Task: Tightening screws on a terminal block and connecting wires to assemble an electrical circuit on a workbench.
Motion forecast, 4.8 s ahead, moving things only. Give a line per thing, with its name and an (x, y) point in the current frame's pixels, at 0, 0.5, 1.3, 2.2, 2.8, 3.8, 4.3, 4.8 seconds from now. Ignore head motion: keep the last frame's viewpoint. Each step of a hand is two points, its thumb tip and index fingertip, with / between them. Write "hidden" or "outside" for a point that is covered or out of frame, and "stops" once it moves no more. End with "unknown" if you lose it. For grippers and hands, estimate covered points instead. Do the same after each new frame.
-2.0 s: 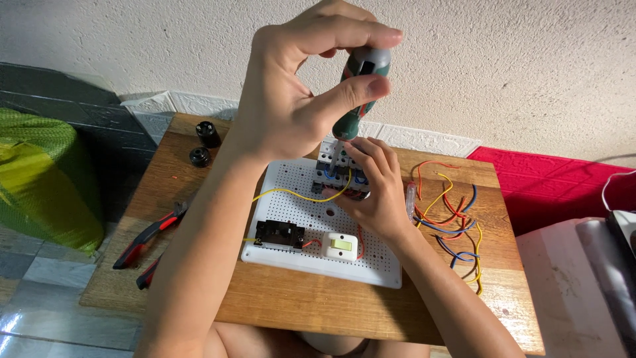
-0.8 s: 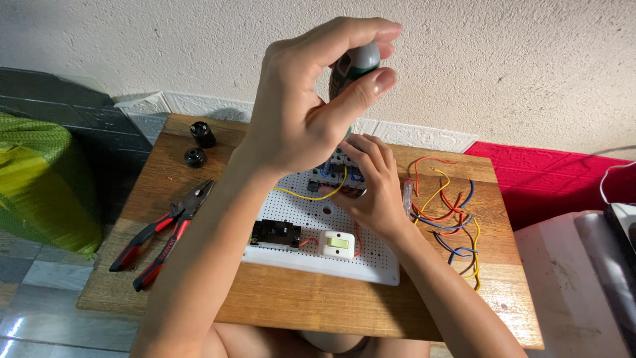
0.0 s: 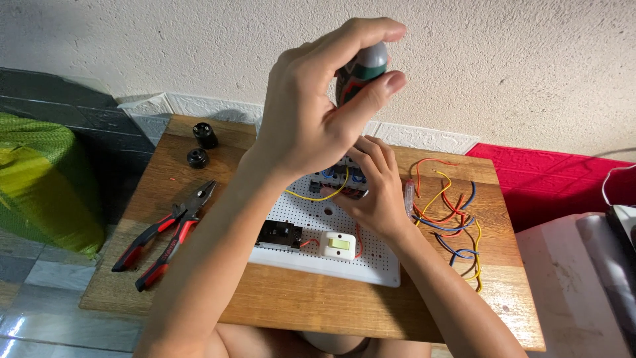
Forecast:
green and grey screwdriver: (354, 92) (353, 91) (351, 105) (353, 88) (352, 90) (351, 92) (349, 106) (350, 91)
left hand: (400, 77)/(402, 41) (394, 82)/(401, 47) (388, 82)/(403, 46) (397, 74)/(397, 38) (393, 74)/(399, 38) (394, 76)/(402, 26) (390, 79)/(397, 23) (393, 67)/(401, 34)
right hand: (323, 188)/(341, 148) (323, 189)/(340, 144) (325, 199)/(341, 144) (336, 163)/(340, 154) stops

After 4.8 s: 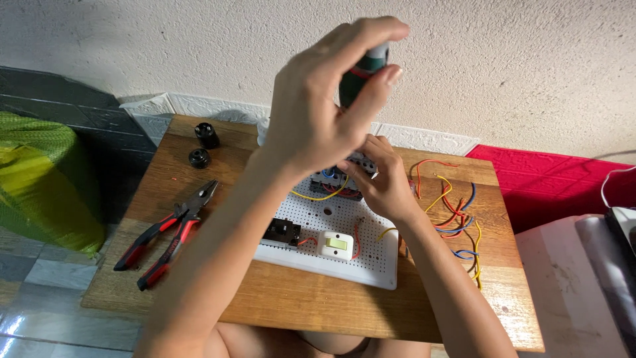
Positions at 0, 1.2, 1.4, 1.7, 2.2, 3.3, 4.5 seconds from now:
green and grey screwdriver: (353, 94) (356, 100) (356, 101) (355, 103) (358, 100) (356, 91) (369, 73)
left hand: (396, 71)/(404, 39) (394, 85)/(411, 32) (394, 88)/(411, 32) (395, 91)/(412, 31) (396, 93)/(415, 33) (397, 87)/(406, 21) (389, 93)/(396, 7)
right hand: (340, 163)/(342, 154) (340, 163)/(342, 147) (340, 163)/(343, 147) (341, 163)/(345, 147) (340, 164)/(348, 143) (344, 166)/(348, 146) (380, 150)/(383, 125)

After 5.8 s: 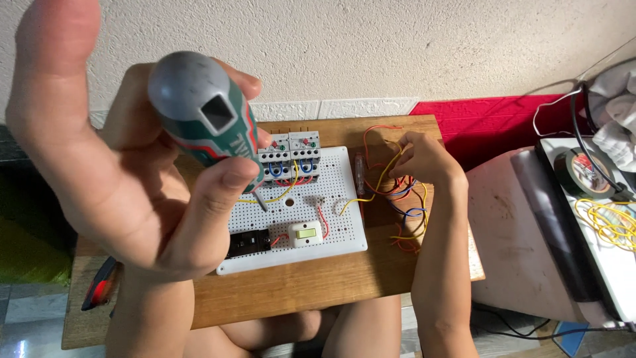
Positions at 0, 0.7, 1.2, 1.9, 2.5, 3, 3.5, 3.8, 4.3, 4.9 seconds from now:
green and grey screwdriver: (221, 139) (223, 149) (213, 145) (333, 180) (324, 179) (320, 173) (356, 138) (373, 131) (358, 114) (386, 118)
short red wire: hidden hidden hidden hidden hidden hidden (244, 120) (263, 163) (284, 196) (300, 199)
left hand: (252, 142)/outside (239, 143)/(240, 90) (218, 150)/(236, 66) (354, 205)/(339, 188) (342, 201)/(322, 190) (330, 193)/(315, 178) (236, 136)/(234, 133) (257, 173)/(258, 167) (284, 200)/(280, 204) (297, 202)/(290, 208)
right hand: (394, 176)/(398, 155) (411, 158)/(407, 147) (410, 149)/(405, 150) (354, 155)/(350, 155) (350, 158)/(338, 163) (335, 181)/(336, 153) (409, 139)/(424, 113) (430, 123)/(453, 96) (406, 85)/(424, 35) (431, 97)/(445, 48)

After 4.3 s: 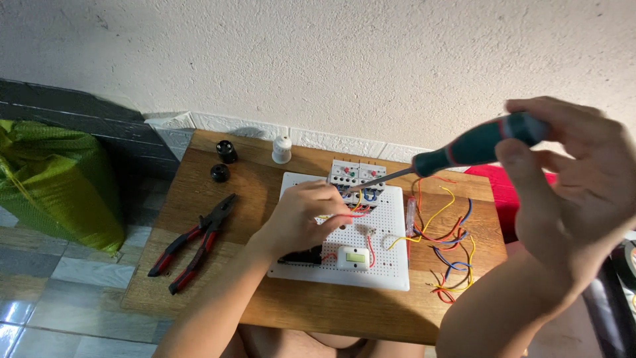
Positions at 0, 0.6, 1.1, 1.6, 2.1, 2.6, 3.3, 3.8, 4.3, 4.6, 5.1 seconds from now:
green and grey screwdriver: (452, 155) (470, 165) (436, 159) (428, 157) (419, 156) (419, 147) stops
short red wire: (353, 215) (363, 222) (359, 221) (358, 220) (360, 220) (359, 220) (357, 221) (353, 218) (327, 210) (337, 217) (346, 215)
left hand: (353, 218)/(348, 221) (360, 224)/(352, 228) (358, 223)/(347, 231) (356, 223)/(347, 229) (358, 223)/(347, 229) (359, 222)/(348, 228) (357, 223)/(348, 229) (357, 221)/(354, 220) (327, 215)/(324, 215) (333, 220)/(333, 215) (341, 221)/(348, 223)
right hand: (502, 140)/(525, 105) (516, 154)/(535, 118) (463, 138)/(479, 112) (443, 124)/(469, 112) (420, 132)/(447, 120) (416, 131)/(443, 106) (418, 135)/(440, 103) (435, 133)/(442, 100) stops

